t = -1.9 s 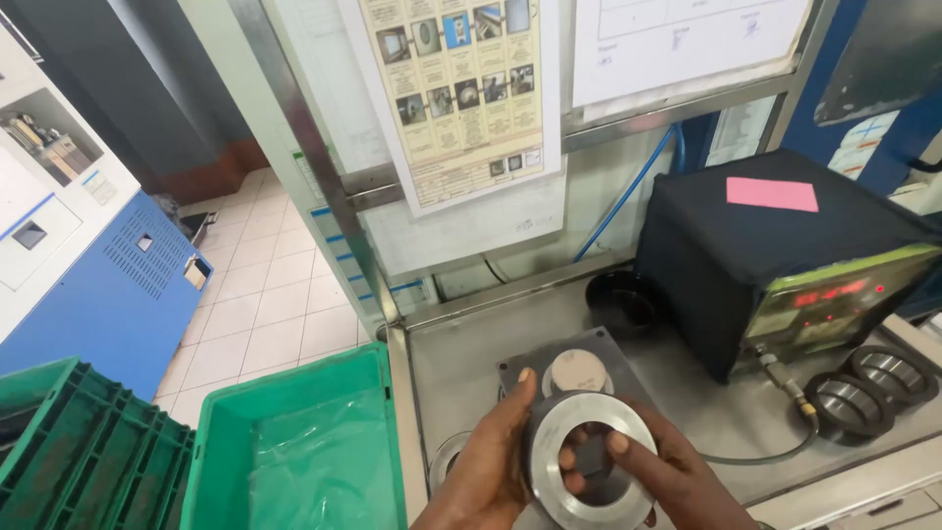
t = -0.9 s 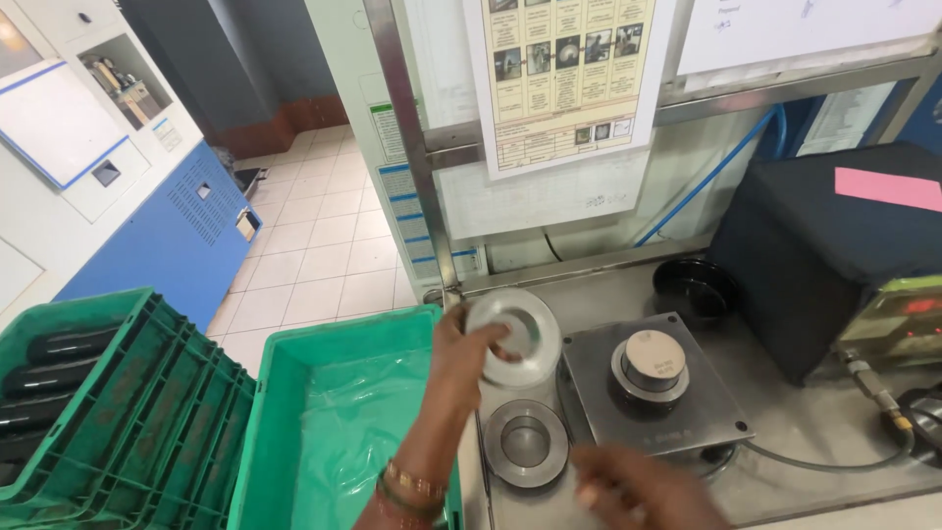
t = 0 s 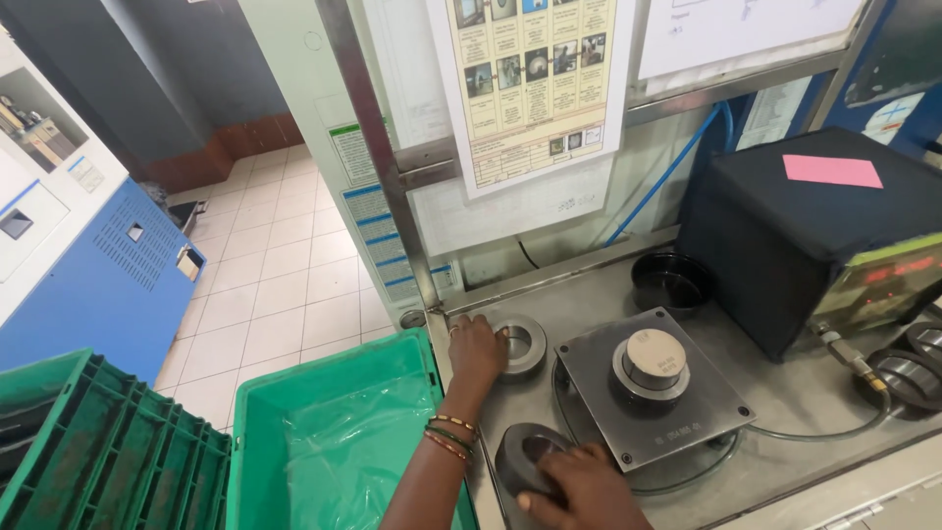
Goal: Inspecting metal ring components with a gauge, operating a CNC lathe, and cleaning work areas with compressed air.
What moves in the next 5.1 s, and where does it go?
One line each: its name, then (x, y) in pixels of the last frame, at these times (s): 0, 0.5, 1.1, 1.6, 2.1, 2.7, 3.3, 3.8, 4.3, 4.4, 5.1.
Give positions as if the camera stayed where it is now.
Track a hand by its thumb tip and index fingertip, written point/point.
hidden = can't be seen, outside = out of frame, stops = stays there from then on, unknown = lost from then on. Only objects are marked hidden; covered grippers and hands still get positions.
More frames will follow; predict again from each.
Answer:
steel ring: (536, 461) (514, 477) (665, 394) (695, 334) (673, 338) (663, 351) (706, 339) (706, 339) (674, 351) (670, 349) (588, 262)
left hand: (505, 331)/(483, 328) (466, 465)/(466, 487) (595, 335)/(627, 355) (630, 286)/(632, 311) (613, 296)/(618, 323) (610, 307)/(602, 326) (713, 345)/(698, 367) unknown
right hand: (527, 503)/(542, 468) (533, 496)/(521, 475) (724, 341)/(669, 321) (765, 264)/(688, 280) (733, 269)/(667, 292) (719, 282)/(659, 302) (802, 321)/(745, 326) (817, 390)/(764, 395) (681, 326)/(674, 338) (666, 329)/(656, 337) (594, 253)/(601, 227)

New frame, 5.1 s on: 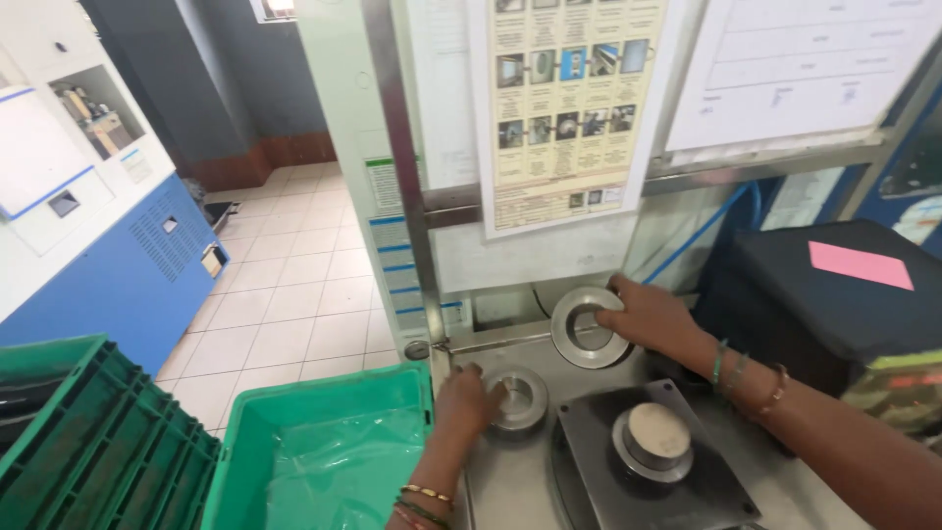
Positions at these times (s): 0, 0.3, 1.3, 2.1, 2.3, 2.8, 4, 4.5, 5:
steel ring: (514, 400) (522, 404) (603, 382) (632, 434) (630, 440) (635, 445) (627, 446) (625, 424) (657, 396)
steel ring: (592, 327) (587, 363) (573, 369) stops
left hand: (506, 380)/(479, 374) (509, 399)/(489, 388) (564, 331)/(573, 347) (563, 369)/(612, 382) (563, 373)/(612, 387) (567, 380)/(610, 389) (513, 399)/(532, 415) (588, 393)/(587, 405) (617, 356)/(604, 373)
right hand: (599, 314)/(609, 288) (595, 352)/(602, 322) (644, 357)/(624, 364) (665, 405)/(643, 413) (661, 413)/(646, 413) (666, 417)/(657, 411) (709, 452)/(693, 431) (664, 402)/(645, 404) (695, 369)/(666, 381)

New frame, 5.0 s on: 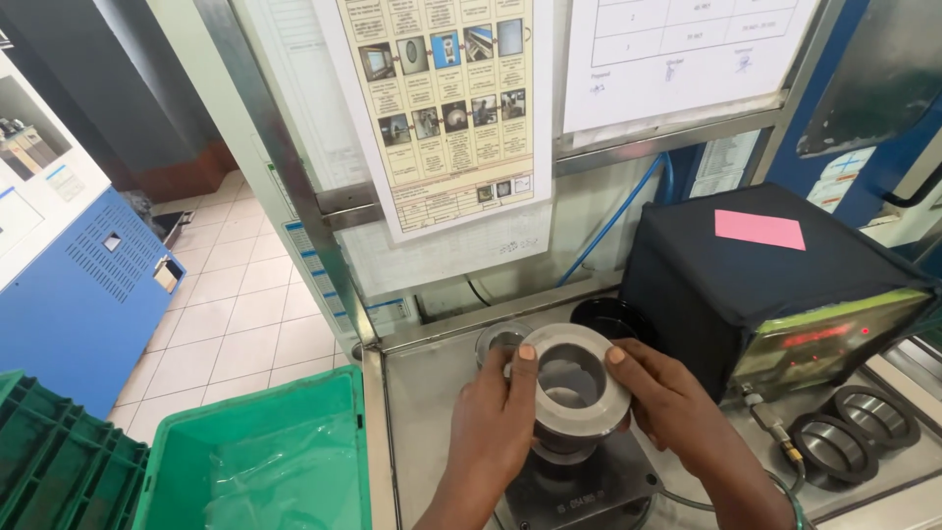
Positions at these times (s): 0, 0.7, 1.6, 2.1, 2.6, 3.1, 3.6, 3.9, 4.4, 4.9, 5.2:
steel ring: (573, 380) (558, 411) (570, 448) (570, 448) (562, 450) (568, 424) (468, 370) (404, 395) (435, 437) stops
left hand: (527, 345)/(526, 361) (516, 380)/(522, 397) unknown
right hand: (612, 349)/(591, 363) (593, 380)/(577, 389) (709, 457)/(687, 443) unknown

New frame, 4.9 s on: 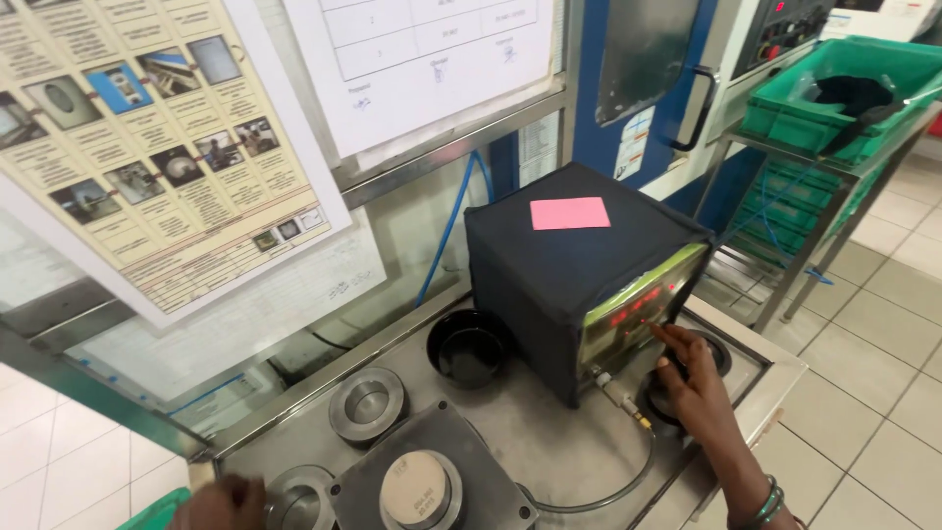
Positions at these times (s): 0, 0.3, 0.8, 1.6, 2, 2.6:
steel ring: (368, 405) (368, 405) (382, 389) (294, 356) (364, 462) (376, 458)
left hand: (261, 473)/(249, 480) (326, 403)/(308, 416) (373, 396)/(346, 400) (280, 332)/(288, 330) (318, 410)/(345, 420) (328, 400)/(354, 420)
right hand: (660, 360)/(665, 327) (665, 350)/(667, 318) (694, 370)/(701, 343) (591, 403)/(583, 394) (419, 401)/(413, 402) (406, 393)/(408, 404)

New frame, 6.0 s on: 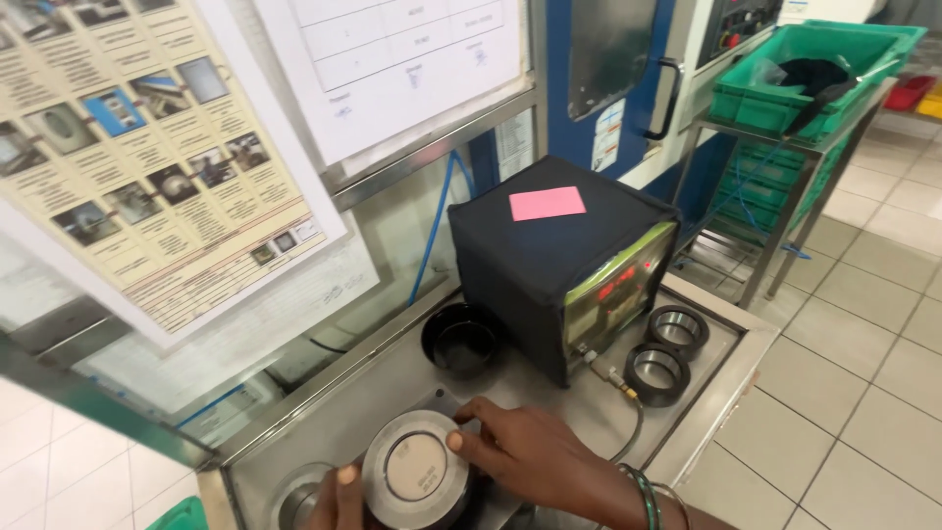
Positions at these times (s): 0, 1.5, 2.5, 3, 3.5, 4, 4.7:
steel ring: (305, 501) (305, 501) (305, 501) (305, 501) (321, 479) (311, 461) (452, 439)
steel ring: (417, 468) (329, 414) (381, 410) (375, 397) stops
right hand: (454, 436)/(464, 418) (659, 357)/(649, 345) (659, 347)/(658, 326) (677, 344)/(683, 323) (651, 356)/(646, 339) (468, 420)/(460, 405) (488, 488)/(471, 376)

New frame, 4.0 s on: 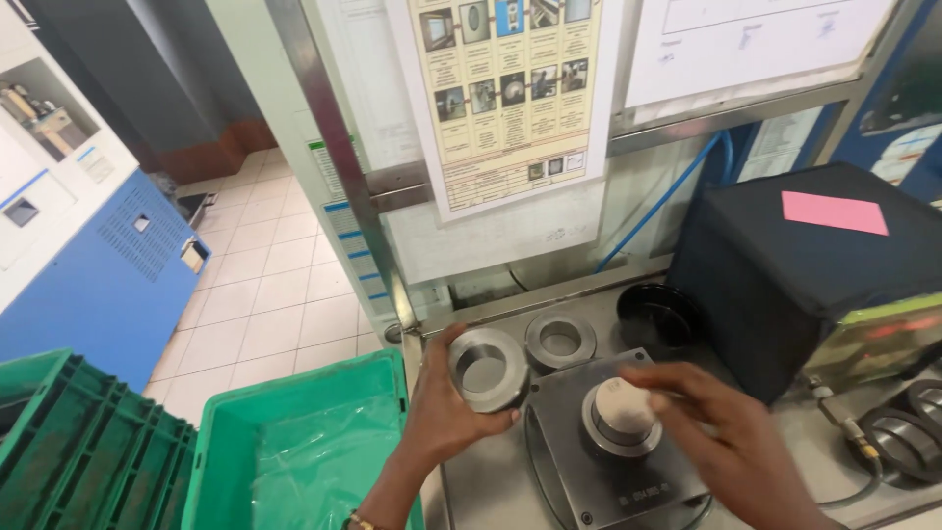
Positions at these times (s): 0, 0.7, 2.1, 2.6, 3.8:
steel ring: (486, 370) (632, 402) (628, 390) (633, 405) (632, 402)
left hand: (513, 414)/(457, 324) (646, 475)/(607, 332) (630, 466)/(603, 335) (652, 495)/(605, 343) (627, 483)/(614, 346)
right hand: (659, 395)/(647, 379) (654, 466)/(662, 357) (647, 444)/(648, 352) (657, 492)/(657, 366) (641, 482)/(656, 373)

